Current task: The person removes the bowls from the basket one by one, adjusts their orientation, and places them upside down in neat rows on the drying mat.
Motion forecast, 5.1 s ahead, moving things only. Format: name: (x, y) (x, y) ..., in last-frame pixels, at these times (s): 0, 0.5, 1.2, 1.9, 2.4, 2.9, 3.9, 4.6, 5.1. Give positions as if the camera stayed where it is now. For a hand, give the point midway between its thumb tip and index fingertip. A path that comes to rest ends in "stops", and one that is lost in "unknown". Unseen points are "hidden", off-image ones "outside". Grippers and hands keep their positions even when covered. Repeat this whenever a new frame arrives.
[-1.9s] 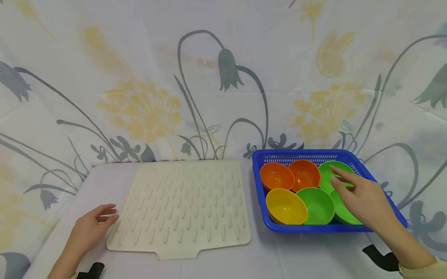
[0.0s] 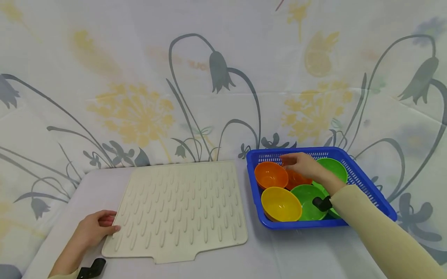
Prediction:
orange plastic bowl: (271, 176) (271, 175) (273, 174) (275, 168) (278, 165) (277, 167) (247, 185) (208, 197) (205, 195)
left hand: (121, 218) (122, 219) (123, 219) (122, 218) (122, 218) (123, 217) (161, 205) (192, 201) (193, 195)
right hand: (282, 163) (280, 167) (284, 164) (286, 160) (290, 157) (290, 159) (260, 174) (225, 183) (223, 182)

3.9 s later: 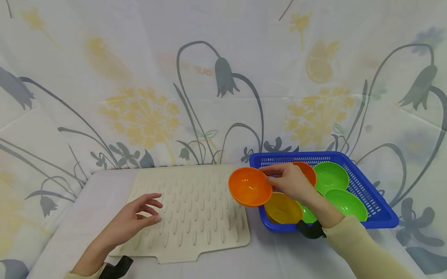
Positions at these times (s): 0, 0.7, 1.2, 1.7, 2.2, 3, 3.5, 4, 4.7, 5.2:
orange plastic bowl: (250, 187) (212, 198) (209, 195) (207, 196) (204, 195) (202, 198) (205, 197) (200, 203) (184, 192) (172, 188)
left hand: (165, 205) (196, 201) (197, 196) (195, 195) (192, 197) (196, 205) (195, 196) (192, 202) (179, 193) (169, 186)
right hand: (263, 176) (229, 184) (226, 183) (223, 186) (220, 185) (216, 188) (219, 188) (213, 194) (197, 189) (185, 186)

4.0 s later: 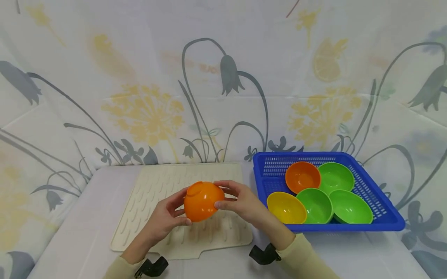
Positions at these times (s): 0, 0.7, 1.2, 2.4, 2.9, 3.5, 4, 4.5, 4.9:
orange plastic bowl: (203, 201) (187, 190) (176, 185) (159, 175) stops
left hand: (196, 200) (182, 191) (172, 183) (156, 175) stops
right hand: (216, 192) (200, 188) (188, 184) (168, 180) (170, 181) (176, 176) (201, 170) (240, 169) (267, 157)

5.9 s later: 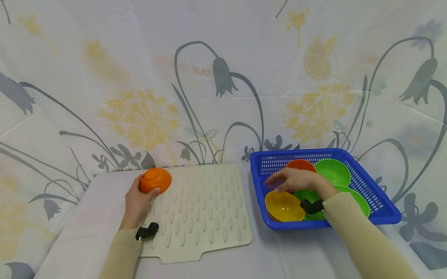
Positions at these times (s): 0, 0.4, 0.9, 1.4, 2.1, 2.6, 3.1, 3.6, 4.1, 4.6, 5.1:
yellow plastic bowl: (284, 206) (285, 205) (285, 204) (282, 198) (279, 183) (272, 184) (259, 189) (245, 203) (236, 207) (230, 208) (223, 207)
right hand: (271, 188) (276, 187) (278, 188) (281, 180) (287, 170) (281, 170) (269, 175) (255, 186) (248, 189) (245, 192) (239, 192)

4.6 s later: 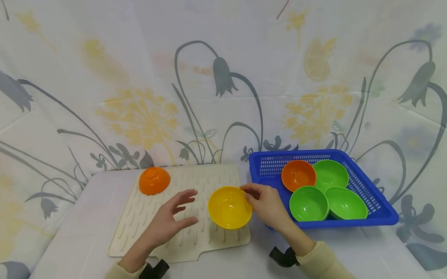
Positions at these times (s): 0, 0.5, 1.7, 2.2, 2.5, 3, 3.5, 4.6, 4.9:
yellow plastic bowl: (230, 208) (224, 208) (217, 209) (214, 207) (211, 206) (210, 204) (208, 204) (195, 190) (190, 183)
left hand: (200, 203) (211, 209) (206, 209) (204, 210) (204, 211) (200, 208) (201, 205) (191, 188) (189, 181)
right hand: (244, 192) (238, 192) (234, 197) (229, 195) (228, 194) (226, 195) (223, 200) (205, 183) (202, 178)

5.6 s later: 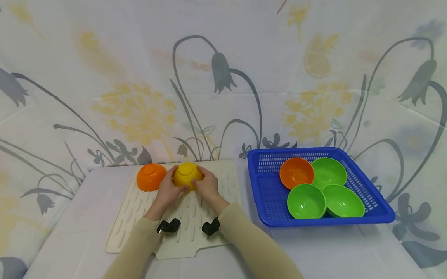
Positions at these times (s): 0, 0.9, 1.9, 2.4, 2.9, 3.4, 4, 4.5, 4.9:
orange plastic bowl: (297, 173) (297, 173) (297, 173) (297, 173) (297, 173) (297, 173) (296, 173) (298, 166) (293, 162)
right hand: (197, 172) (199, 175) (203, 151) (233, 136) (287, 138) (308, 153) (306, 161) (310, 157) (305, 153)

